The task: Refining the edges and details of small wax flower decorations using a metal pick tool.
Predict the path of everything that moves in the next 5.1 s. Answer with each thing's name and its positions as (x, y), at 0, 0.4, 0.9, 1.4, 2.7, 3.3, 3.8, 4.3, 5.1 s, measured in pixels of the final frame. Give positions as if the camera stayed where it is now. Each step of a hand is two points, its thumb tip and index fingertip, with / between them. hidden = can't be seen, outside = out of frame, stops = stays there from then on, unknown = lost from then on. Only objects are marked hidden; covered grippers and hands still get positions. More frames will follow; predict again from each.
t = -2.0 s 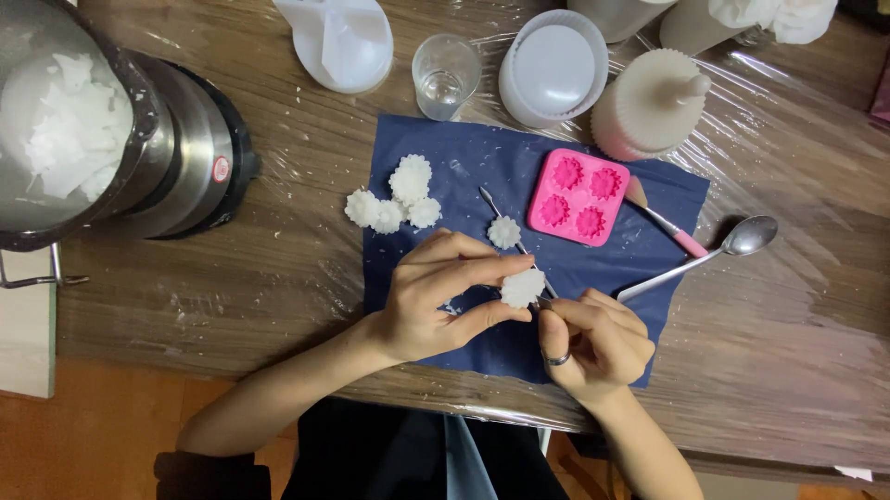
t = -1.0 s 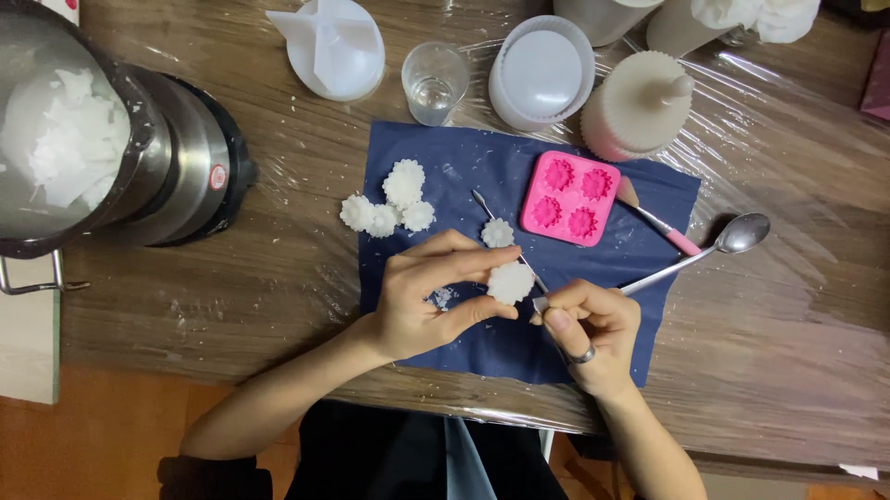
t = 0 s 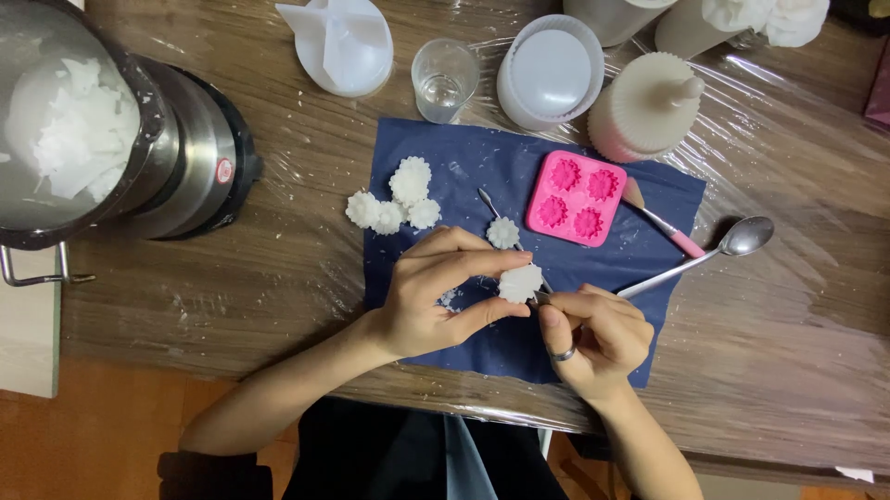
white wax flower: (520, 283) (520, 281) (518, 272) (518, 281) (513, 272) (506, 291) (508, 276) (508, 267) (522, 265)
flat metal blade tool: (541, 300) (538, 296) (548, 295) (542, 300) (552, 295) hidden hidden hidden (558, 274)
left hand: (523, 295)/(526, 251) (523, 293)/(527, 249) (523, 293)/(525, 235) (526, 303)/(532, 252) (523, 286)/(527, 257) (517, 301)/(519, 287) (518, 278)/(520, 266) (522, 272)/(524, 257) (532, 290)/(539, 244)
right hand: (544, 303)/(543, 311) (542, 301)/(538, 307) (554, 300)/(549, 306) (544, 305)/(542, 309) (563, 298)/(553, 313) (563, 283)/(554, 297) (563, 288)/(552, 296) (570, 277)/(562, 292) (568, 269)/(561, 283)

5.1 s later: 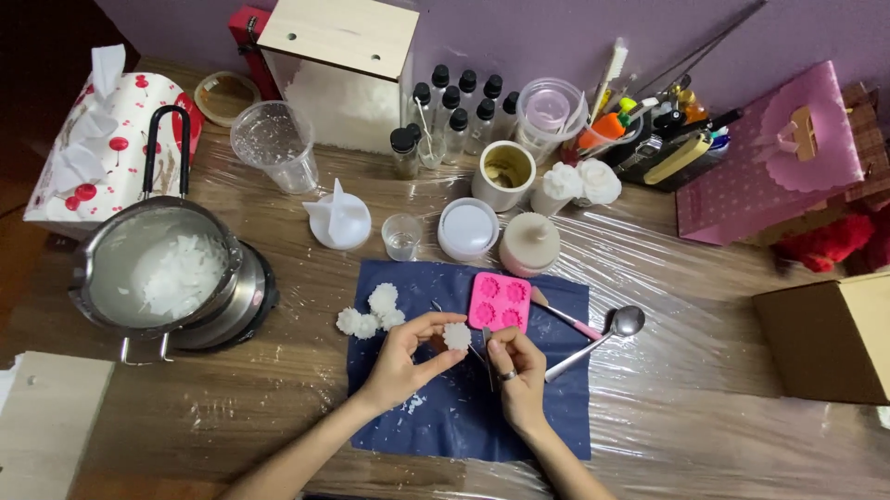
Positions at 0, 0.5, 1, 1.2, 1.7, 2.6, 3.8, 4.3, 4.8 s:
white wax flower: (456, 336) (456, 334) (450, 335) (453, 344) (456, 350) (456, 354) (453, 346) stops
flat metal blade tool: (487, 347) (485, 351) (482, 356) (481, 358) (483, 363) (484, 372) (479, 363) stops
left hand: (464, 352)/(466, 322) (466, 355)/(454, 317) (457, 352)/(451, 315) (459, 359)/(455, 323) (460, 368)/(459, 333) stops
right hand: (492, 342)/(491, 355) (501, 343)/(502, 350) (481, 355)/(484, 354) (480, 362)/(485, 357) (489, 366)/(491, 364) (489, 375)/(494, 373) (479, 365)/(482, 366) stops

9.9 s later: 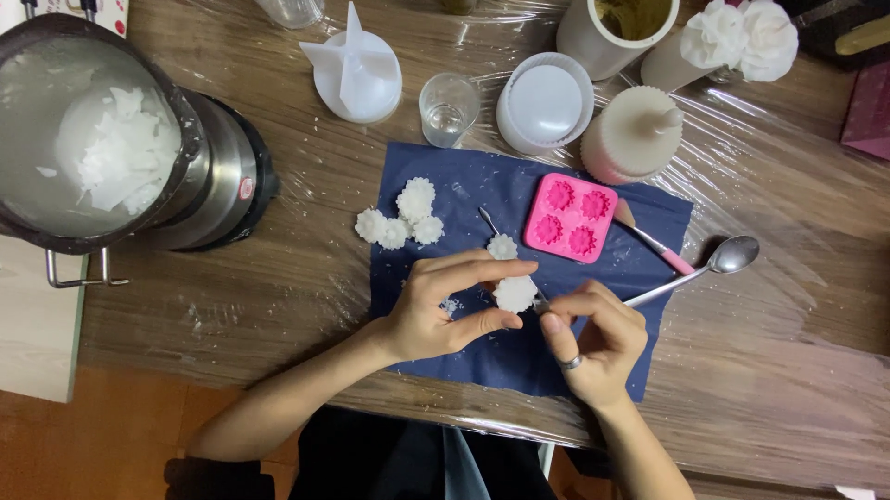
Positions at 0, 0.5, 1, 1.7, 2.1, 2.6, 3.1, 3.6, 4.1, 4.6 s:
flat metal blade tool: (542, 306) (540, 317) (542, 319) (533, 318) (526, 315) (528, 299) stops
left hand: (524, 314)/(535, 263) (527, 328)/(537, 267) (520, 317)/(527, 264) (524, 317)/(532, 276) (518, 312)/(534, 270) (524, 292)/(534, 258) (516, 290)/(525, 258) (509, 291)/(522, 264) (500, 273)/(521, 269) (513, 293)/(529, 270)
right hand: (542, 312)/(544, 313) (538, 319)/(541, 317) (541, 323)/(541, 318) (536, 320)/(535, 317) stops

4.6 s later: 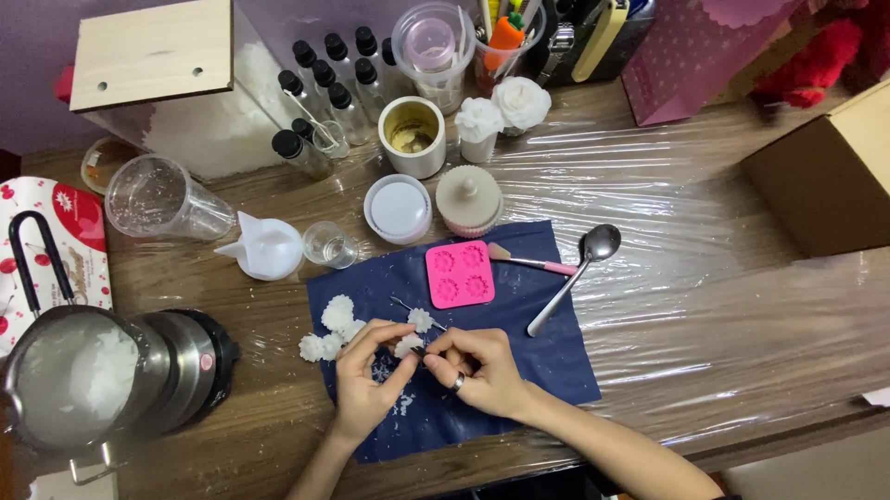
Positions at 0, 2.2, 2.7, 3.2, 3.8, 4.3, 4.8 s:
white wax flower: (407, 344) (383, 335) (381, 349) (394, 366) (397, 363) (404, 365) (405, 365)
flat metal blade tool: (421, 351) hidden (469, 325) (444, 365) stops
left hand: (415, 350)/(415, 328) (398, 334)/(396, 319) (408, 360)/(395, 317) (422, 382)/(388, 349) (420, 364)/(392, 341) (424, 366)/(398, 345) (427, 368)/(400, 345)
right hand: (428, 359)/(431, 364) (474, 306)/(473, 300) (461, 335)/(472, 332) (453, 364)/(452, 359) (460, 355)/(460, 356) (458, 365)/(452, 357) (457, 368)/(454, 353)

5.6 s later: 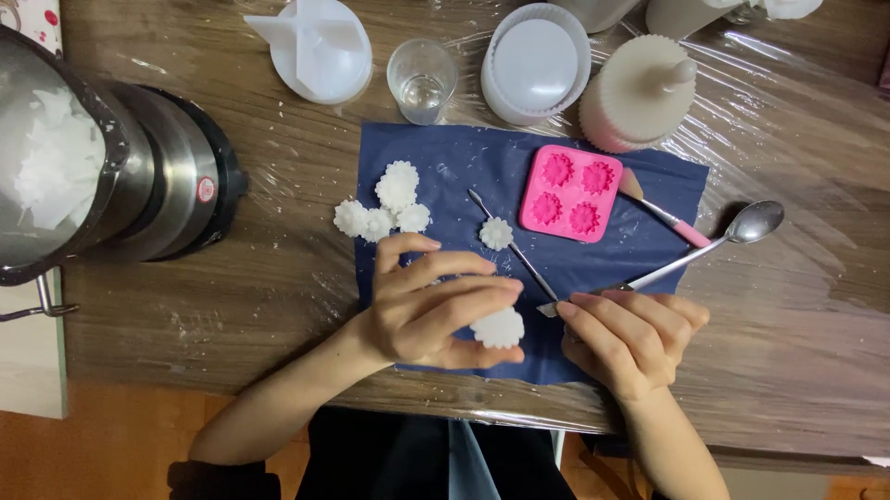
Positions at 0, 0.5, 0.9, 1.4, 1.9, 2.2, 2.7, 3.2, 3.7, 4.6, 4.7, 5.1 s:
white wax flower: (498, 326) (508, 307) (512, 312) (516, 317) (518, 326) (517, 330) (516, 337) (519, 338) (519, 339) (520, 338) (519, 338) (512, 325)
flat metal blade tool: (555, 308) (548, 319) (555, 321) (559, 320) (583, 321) (584, 324) (587, 326) (589, 329) (590, 327) (588, 324) (585, 324) (580, 317)
left hand: (524, 354)/(506, 297) (525, 311)/(518, 277) (538, 325)/(519, 284) (537, 335)/(528, 288) (537, 347)/(528, 298) (538, 357)/(528, 299) (537, 356)/(530, 307) (543, 363)/(535, 306) (536, 367)/(535, 312) (542, 361)/(540, 309) (537, 371)/(538, 310) (537, 356)/(526, 301)
right hand: (575, 314)/(565, 306) (557, 333)/(559, 321) (579, 324)/(566, 319) (571, 330)/(566, 318) (574, 329)/(569, 324) (586, 328)/(568, 328) (576, 324)/(559, 337) (582, 333)/(561, 338) (585, 331)/(562, 335) (576, 325)/(560, 335) (577, 322)/(557, 335) (573, 314)/(557, 321)

